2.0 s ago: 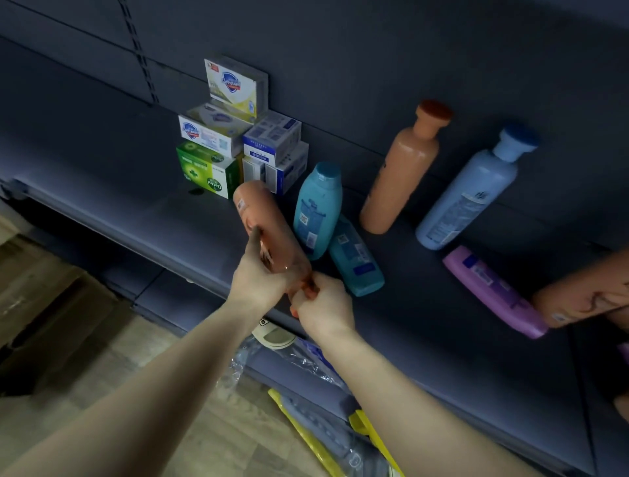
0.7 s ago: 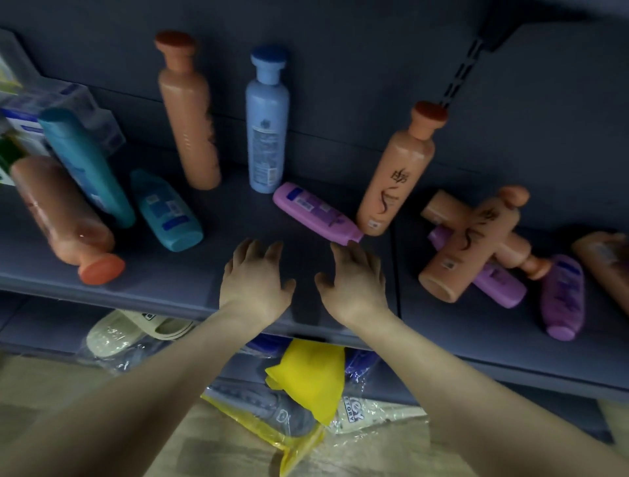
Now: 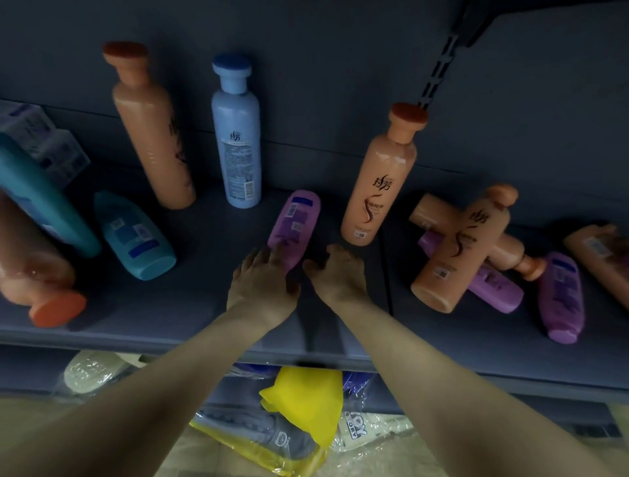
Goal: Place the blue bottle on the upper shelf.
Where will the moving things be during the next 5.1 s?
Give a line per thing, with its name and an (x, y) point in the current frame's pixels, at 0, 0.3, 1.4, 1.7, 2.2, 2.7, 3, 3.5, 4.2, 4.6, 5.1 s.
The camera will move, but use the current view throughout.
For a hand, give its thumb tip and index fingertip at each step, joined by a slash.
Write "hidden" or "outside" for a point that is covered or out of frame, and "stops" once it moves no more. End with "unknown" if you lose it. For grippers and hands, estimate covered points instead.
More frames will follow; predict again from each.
purple shampoo bottle: (294, 228) (299, 228) (391, 300) (497, 338) (510, 334) (515, 332) (523, 335) stops
left hand: (294, 278)/(279, 240) (292, 278)/(304, 251) (384, 274)/(327, 241) (499, 340)/(463, 303) (490, 338)/(461, 318) (503, 334)/(473, 292) (451, 376)/(425, 322) (323, 345)/(287, 290) (228, 291)/(206, 247) (241, 217)/(226, 176) (250, 176)/(208, 127)
right hand: (304, 257)/(323, 252) (290, 255)/(297, 264) (450, 350)/(436, 326) (571, 374)/(564, 357) (567, 366)/(575, 339) (580, 355)/(572, 317) (521, 330)/(514, 281) (349, 355)/(343, 297) (243, 294)/(256, 252) (239, 223)/(259, 190) (237, 165)/(254, 138)

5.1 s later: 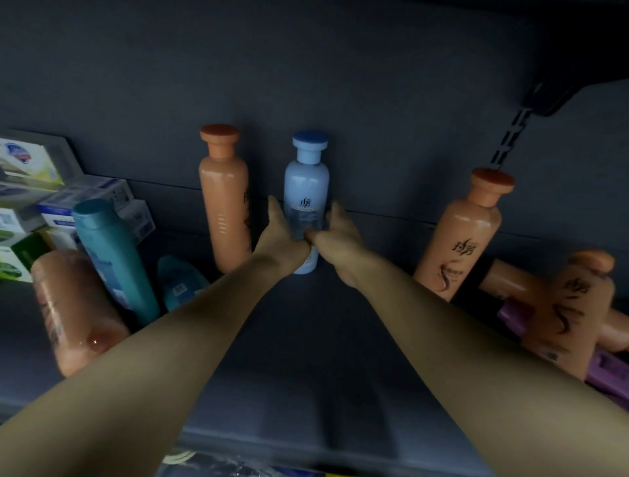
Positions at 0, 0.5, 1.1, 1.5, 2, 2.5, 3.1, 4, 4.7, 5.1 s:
light blue shampoo bottle: (306, 202) (310, 208) (322, 234) (345, 241) (317, 255) (325, 267) (325, 299) (355, 395) outside outside
left hand: (313, 240)/(274, 195) (322, 260)/(301, 210) (342, 277)/(304, 223) (343, 302)/(303, 238) (332, 284)/(295, 269) (357, 324)/(313, 268) (328, 363)/(327, 300) (389, 433)/(365, 388) outside outside
right hand: (304, 229)/(319, 204) (297, 241)/(312, 210) (304, 251)/(327, 207) (314, 249)/(364, 223) (303, 287)/(337, 241) (331, 339)/(330, 296) (308, 377)/(320, 328) outside/(351, 441) outside unknown

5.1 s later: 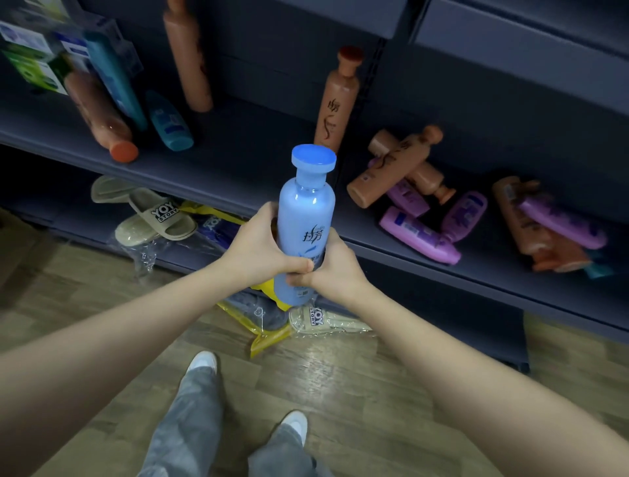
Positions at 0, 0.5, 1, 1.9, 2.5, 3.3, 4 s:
light blue shampoo bottle: (304, 231) (389, 229) hidden hidden hidden outside outside
left hand: (313, 266)/(295, 213) (389, 292)/(353, 193) (570, 161)/outside unknown
right hand: (284, 279)/(303, 239) (327, 292)/(353, 229) (467, 193)/(491, 41) unknown

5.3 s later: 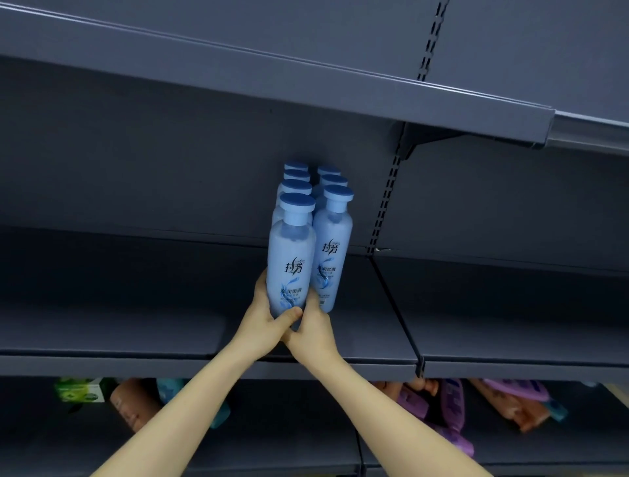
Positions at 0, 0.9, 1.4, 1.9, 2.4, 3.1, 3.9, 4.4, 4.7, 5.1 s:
left hand: (298, 311)/(276, 266) (309, 373)/(279, 332) outside/(394, 457) outside outside outside outside outside outside outside
right hand: (274, 322)/(290, 289) (343, 376)/(347, 337) outside/(472, 460) outside outside outside outside outside outside outside

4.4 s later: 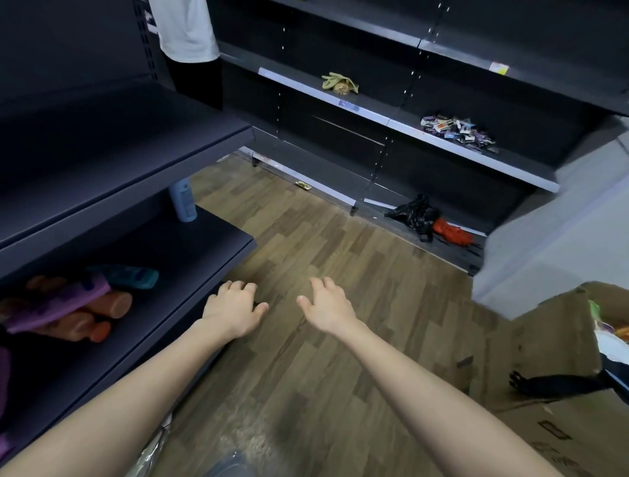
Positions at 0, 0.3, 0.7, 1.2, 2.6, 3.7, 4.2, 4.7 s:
left hand: (267, 300)/(254, 282) (271, 277)/(259, 264) (272, 232)/(263, 224) (270, 208)/(260, 202) (249, 210)/(225, 209) (229, 248)/(210, 248) (225, 248)/(206, 247) (214, 232)/(195, 228)
right hand: (298, 294)/(311, 278) (298, 276)/(309, 264) (293, 231)/(304, 226) (287, 203)/(298, 202) (254, 199)/(248, 194) (236, 240)/(232, 232) (232, 243)/(228, 233) (216, 232)/(211, 220)

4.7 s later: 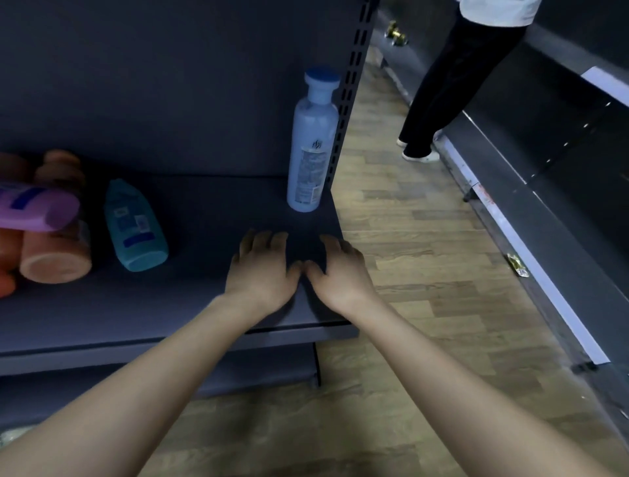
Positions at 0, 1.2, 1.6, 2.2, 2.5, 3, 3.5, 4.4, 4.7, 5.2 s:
light blue shampoo bottle: (313, 146) (310, 142) (312, 147) (330, 176) (337, 167) (289, 224) (182, 210) hidden hidden hidden
left hand: (300, 256)/(282, 225) (308, 209)/(313, 155) (308, 219)/(314, 159) (299, 239)/(300, 163) (296, 240)/(300, 175) (229, 321)/(251, 243) (122, 322)/(167, 244) unknown
right hand: (304, 258)/(320, 231) (303, 188)/(313, 153) (299, 195)/(321, 156) (308, 219)/(326, 180) (310, 221)/(321, 198) (286, 236)/(287, 244) (219, 225)/(221, 257) unknown

